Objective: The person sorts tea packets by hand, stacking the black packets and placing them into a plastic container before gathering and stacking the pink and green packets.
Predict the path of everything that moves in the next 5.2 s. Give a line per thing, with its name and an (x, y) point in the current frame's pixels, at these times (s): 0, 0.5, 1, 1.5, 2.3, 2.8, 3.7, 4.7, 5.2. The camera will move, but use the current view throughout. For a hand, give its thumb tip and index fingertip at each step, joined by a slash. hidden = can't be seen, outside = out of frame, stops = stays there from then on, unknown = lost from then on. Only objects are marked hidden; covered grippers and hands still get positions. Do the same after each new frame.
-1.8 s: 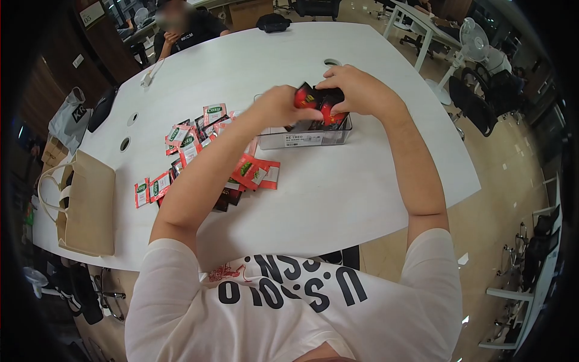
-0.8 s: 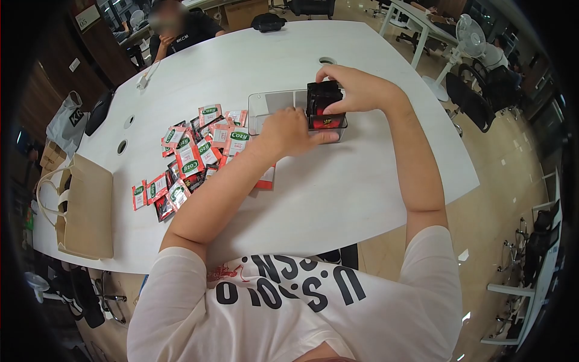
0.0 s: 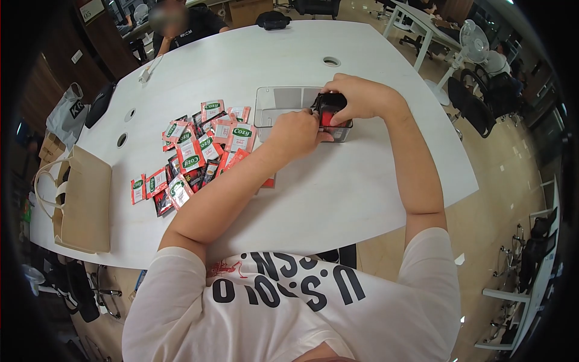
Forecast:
stack of black tea packets: (330, 110) (324, 106) (328, 104) (326, 106) (327, 102) (308, 96) stops
left hand: (331, 138)/(308, 130) (329, 140)/(305, 136) (325, 139)/(319, 129) (328, 142)/(313, 98) (329, 142)/(306, 129) (213, 129)/(207, 109) (201, 202)/(203, 191) (101, 165)/(113, 166) (107, 168)/(115, 159)
right hand: (338, 126)/(328, 96) (337, 120)/(323, 85) (337, 124)/(336, 89) (334, 124)/(331, 88) (334, 124)/(322, 80) (304, 106)/(305, 66) (251, 175)/(237, 162) (199, 192)/(181, 178) (180, 167)/(171, 161)

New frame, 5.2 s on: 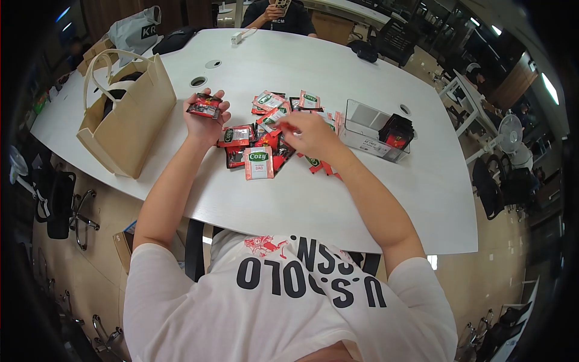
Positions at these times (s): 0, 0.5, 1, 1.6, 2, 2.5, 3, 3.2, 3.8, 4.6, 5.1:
stack of black tea packets: (204, 107) (232, 104) (221, 103) (228, 111) (220, 110) (225, 109) (218, 108) (217, 106) (224, 103) (256, 112) (205, 96)
black and red tea packet: hidden hidden hidden hidden hidden hidden (242, 132) (245, 130) (242, 101) hidden hidden
pink and green Cozy tea packet: (235, 136) (235, 136) (235, 136) (235, 136) (235, 136) (238, 135) (222, 124) stops
left hand: (196, 94)/(210, 91) (218, 92)/(237, 87) (215, 90)/(228, 86) (231, 98)/(240, 102) (226, 98)/(228, 101) (235, 128)/(234, 100) (222, 118)/(222, 98) (225, 114)/(223, 96) (208, 90)/(245, 86) (270, 128)/(260, 88) (207, 89)/(208, 78)
right hand: (287, 133)/(279, 124) (231, 121)/(237, 116) (277, 136)/(268, 132) (268, 148)/(252, 129) (269, 143)/(255, 135) (255, 144)/(259, 133) (255, 146)/(251, 123) (256, 141)/(251, 119) (252, 98)/(255, 104) (289, 97)/(273, 101) (236, 172)/(231, 148)

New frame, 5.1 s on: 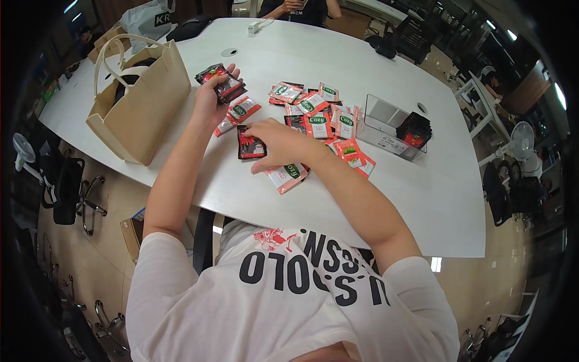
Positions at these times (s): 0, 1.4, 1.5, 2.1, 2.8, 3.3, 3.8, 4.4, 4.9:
stack of black tea packets: (222, 83) (245, 100) (245, 100) (258, 122) (256, 110) (248, 102) (248, 103) (262, 107) (237, 91)
black and red tea packet: (295, 123) (295, 125) (294, 125) (282, 106) hidden hidden hidden hidden hidden
black and red tea packet: (306, 156) (306, 156) (306, 156) (306, 156) (306, 156) (301, 152) (293, 128) (269, 99) hidden
left hand: (225, 76)/(225, 66) (244, 85)/(250, 85) (245, 86)/(251, 85) (261, 87)/(279, 103) (255, 92)/(268, 99) (244, 84)/(261, 91) (246, 84)/(263, 92) (247, 80)/(274, 89) (235, 79)/(247, 76)
right hand: (253, 162)/(248, 138) (293, 135)/(288, 117) (290, 134)/(284, 115) (286, 96)/(284, 93) (262, 142)/(255, 126) (309, 163)/(296, 141) (297, 145)/(309, 128) (263, 102)/(282, 124) (269, 133)/(272, 103)

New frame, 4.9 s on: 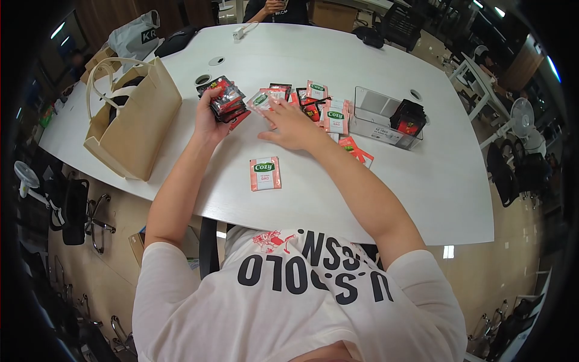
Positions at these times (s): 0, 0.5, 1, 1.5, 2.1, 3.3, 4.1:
pink and green Cozy tea packet: (337, 118) (337, 118) (337, 118) (337, 118) (337, 118) (337, 118) (290, 105)
right hand: (260, 137)/(261, 107) (269, 108)/(269, 93) (260, 117)/(267, 111) (274, 98)/(276, 89) (303, 284)/(287, 277) (325, 101)/(320, 80) (294, 114)/(294, 99)

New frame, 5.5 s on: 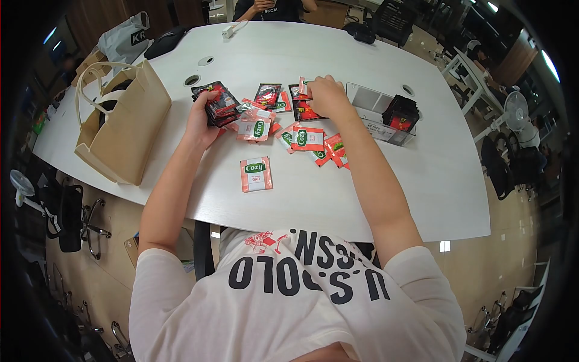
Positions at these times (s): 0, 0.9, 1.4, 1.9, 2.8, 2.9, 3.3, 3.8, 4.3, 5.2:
stack of black tea packets: (218, 103) (219, 104) (230, 109) (235, 114) (225, 105) (226, 105) (241, 116) (242, 122) (226, 106) (226, 103)
black and red tea packet: (308, 110) (309, 116) (277, 89) hidden hidden hidden hidden hidden hidden hidden
black and red tea packet: (298, 91) (298, 91) (298, 91) (298, 91) (294, 93) (295, 90) (243, 73) (242, 113) hidden hidden
black and red tea packet: (267, 95) (267, 95) (267, 95) (267, 95) (267, 95) (267, 95) (267, 95) (266, 96) (265, 96) (279, 101)
left hand: (214, 91)/(225, 93) (217, 92)/(227, 97) (228, 95)/(238, 97) (231, 95)/(245, 100) (217, 94)/(229, 95) (219, 95)/(230, 95) (237, 103)/(260, 105) (228, 97)/(257, 103) (215, 96)/(236, 86) (214, 93)/(234, 92)
right hand: (311, 103)/(313, 92) (313, 128)/(321, 110) (274, 88)/(276, 83) (236, 103)/(242, 92) (300, 107)/(305, 102) (301, 104)/(306, 98) (276, 77)/(267, 69) (264, 105)/(250, 106) (279, 110)/(268, 88) (278, 116)/(287, 109)

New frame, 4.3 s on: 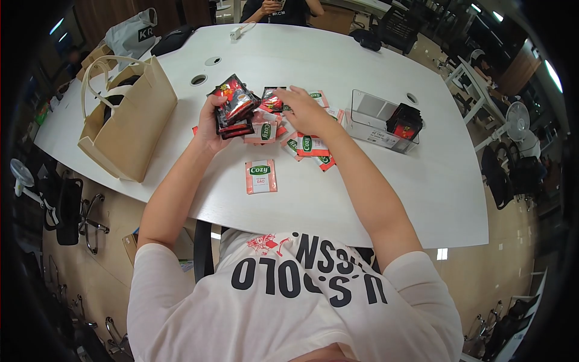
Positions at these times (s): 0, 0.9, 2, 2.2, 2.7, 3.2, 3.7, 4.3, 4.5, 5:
stack of black tea packets: (233, 107) (233, 104) (248, 118) (252, 127) (252, 126) (304, 173) (390, 199) (387, 199) (392, 197) (399, 189)
black and red tea packet: (272, 100) (286, 105) (279, 79) (262, 116) (257, 119) hidden hidden hidden hidden hidden
left hand: (223, 97)/(245, 88) (223, 94)/(242, 94) (242, 103)/(264, 108) (248, 110)/(271, 110) (243, 97)/(271, 107) (315, 171)/(320, 165) (405, 204)/(410, 182) (360, 217)/(387, 164) (366, 208)/(389, 160) (383, 204)/(391, 148)
right hand: (286, 113)/(276, 91) (284, 120)/(293, 113) (298, 64)/(294, 63) (270, 80)/(266, 80) (259, 119)/(264, 84) (319, 186)/(309, 135) (394, 210)/(413, 185) (386, 216)/(405, 190) (385, 218)/(407, 187) (391, 208)/(418, 179)

